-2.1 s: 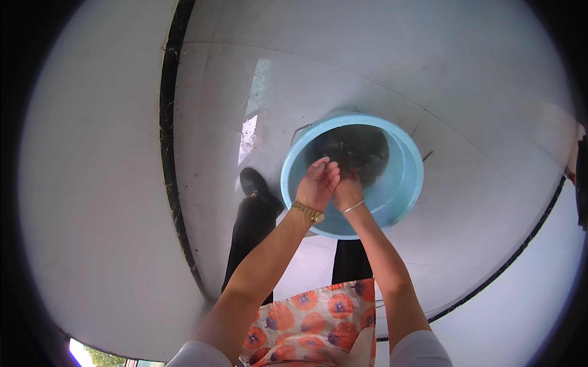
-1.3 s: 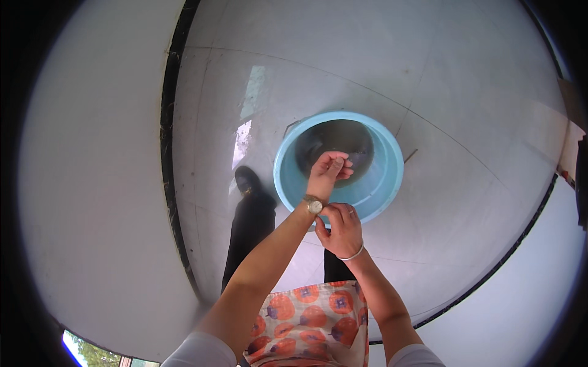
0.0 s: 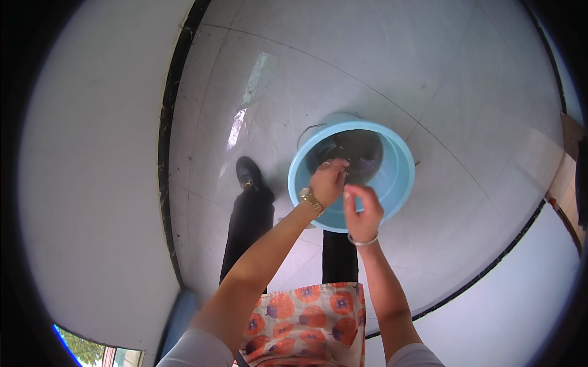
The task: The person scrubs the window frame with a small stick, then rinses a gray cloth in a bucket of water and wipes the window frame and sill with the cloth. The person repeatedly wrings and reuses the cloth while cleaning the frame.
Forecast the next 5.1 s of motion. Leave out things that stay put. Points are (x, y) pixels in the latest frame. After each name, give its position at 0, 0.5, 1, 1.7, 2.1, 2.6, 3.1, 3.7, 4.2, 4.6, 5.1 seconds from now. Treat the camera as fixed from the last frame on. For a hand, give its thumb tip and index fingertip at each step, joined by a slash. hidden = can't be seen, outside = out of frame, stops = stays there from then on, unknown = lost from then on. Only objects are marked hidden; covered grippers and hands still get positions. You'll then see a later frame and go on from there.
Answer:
gray cloth: hidden hidden (335, 197) (350, 212) (348, 190) (361, 229) (382, 171) (232, 229) (110, 269) (112, 305) (123, 325)
left hand: (342, 174)/(346, 166) (333, 171)/(325, 158) (340, 176)/(328, 166) (358, 213)/(357, 195) (361, 215)/(337, 185) (376, 272)/(343, 207) (390, 204)/(370, 172) (292, 267)/(239, 199) (129, 257)/(147, 227) (122, 302)/(127, 296) (126, 314)/(122, 309)
right hand: (340, 194)/(345, 185) (333, 170)/(336, 167) (328, 230)/(338, 222) (368, 183)/(358, 176) (352, 172)/(361, 166) (372, 205)/(368, 200) (370, 148)/(380, 130) (284, 182)/(286, 142) (91, 307)/(83, 298) (110, 319)/(100, 307) (122, 340)/(116, 330)

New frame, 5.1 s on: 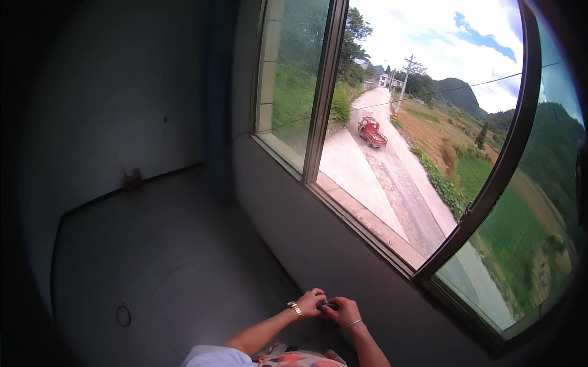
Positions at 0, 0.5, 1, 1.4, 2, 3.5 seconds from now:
gray cloth: (324, 305) (336, 299) (305, 268) (295, 249) (338, 244) (389, 279)
left hand: (326, 316)/(326, 304) (315, 296)/(315, 293) (296, 251)/(305, 249) (269, 224)/(279, 223) (314, 204)/(325, 205) (399, 264)/(402, 266)
right hand: (326, 306)/(332, 301) (351, 301)/(355, 292) (342, 303)/(344, 299) (340, 286)/(338, 285) (370, 289)/(385, 289) (383, 290)/(396, 300)

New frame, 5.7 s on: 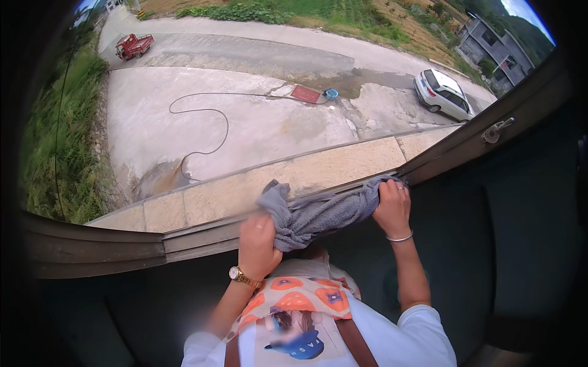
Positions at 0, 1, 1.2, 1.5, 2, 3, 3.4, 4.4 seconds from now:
gray cloth: (317, 215) (295, 228) (255, 239) (232, 242) (230, 236) (220, 94) (238, 150) (276, 218)
left hand: (276, 238)/(274, 219) (254, 244)/(232, 225) (208, 261)/(186, 243) (200, 262)/(190, 245) (216, 243)/(211, 228) (138, 122)/(137, 109) (146, 170)/(133, 150) (209, 268)/(208, 253)
right hand: (380, 193)/(382, 194) (355, 207)/(365, 201) (315, 220)/(318, 215) (277, 233)/(275, 225) (240, 224)/(238, 218) (300, 60)/(290, 45) (360, 103)/(365, 83) (359, 221)/(362, 210)

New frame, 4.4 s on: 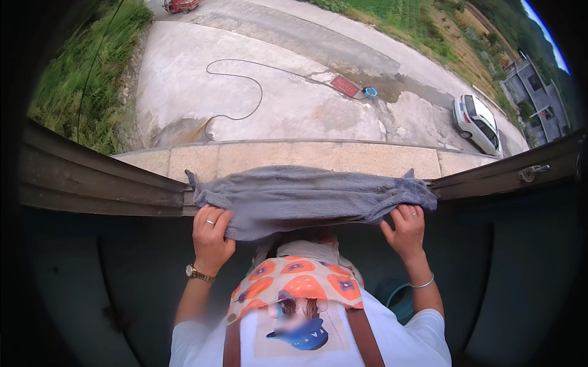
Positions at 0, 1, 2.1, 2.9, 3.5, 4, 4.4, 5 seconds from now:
gray cloth: (311, 196) (317, 194) (279, 43) (302, 31) (303, 67) (317, 131) (304, 194) (302, 248)
left hand: (226, 230)/(230, 214) (270, 231)/(276, 213) outside (211, 2)/outside (221, 32)/(228, 33) (126, 87)/(123, 65) (143, 189)/(136, 193) (194, 229)/(186, 228)
right hand: (386, 220)/(392, 211) (362, 225)/(371, 211) (281, 89)/(312, 18) (384, 33)/(383, 34) (380, 56)/(375, 58) (482, 81)/(488, 88) (433, 158)/(453, 165) (397, 205)/(401, 188)

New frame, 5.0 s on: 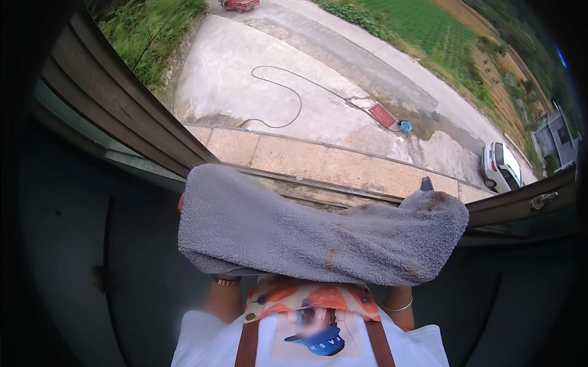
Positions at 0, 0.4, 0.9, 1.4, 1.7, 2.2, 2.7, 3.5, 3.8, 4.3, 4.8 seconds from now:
gray cloth: (317, 239) (326, 219) (324, 202) (318, 230) (329, 219) (304, 217) (305, 206) (311, 207) (302, 203) (316, 155) (344, 76)
left hand: (218, 201)/(210, 199) (276, 202)/(268, 185) (313, 211)/(306, 192) (266, 215)/(259, 198) (296, 217)/(293, 201) (234, 201)/(249, 188) (247, 203)/(261, 195) (268, 208)/(271, 199) (239, 197)/(250, 185) (236, 134)/(233, 100) (243, 53)/(242, 40)
right hand: (412, 217)/(417, 202) (349, 221)/(358, 206) (320, 218)/(330, 199) (356, 228)/(358, 212) (332, 228)/(344, 215) (334, 222)/(335, 203) (321, 221)/(312, 212) (324, 223)/(318, 209) (316, 205)/(313, 196) (397, 134)/(395, 114) (417, 75)/(423, 70)

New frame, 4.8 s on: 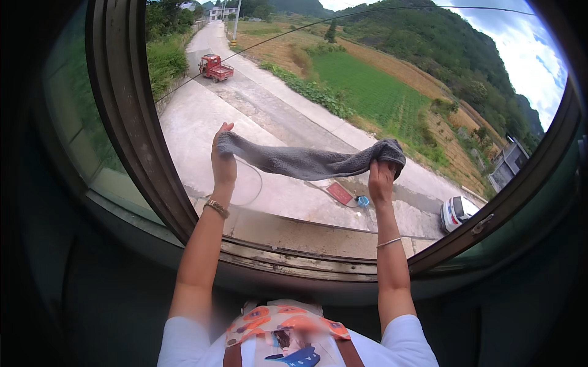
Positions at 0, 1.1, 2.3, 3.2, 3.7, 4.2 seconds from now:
gray cloth: (312, 162) (263, 280) (311, 290) (320, 277) (299, 285) (283, 279)
left hand: (235, 137)/(235, 124) (195, 263)/(198, 248) (269, 279)/(262, 261) (303, 274)/(305, 261) (227, 268)/(236, 260) (219, 274)/(226, 264)
right hand: (369, 158)/(375, 151) (294, 284)/(293, 266) (331, 291)/(333, 276) (328, 274)/(328, 267) (342, 281)/(343, 271) (288, 285)/(281, 275)

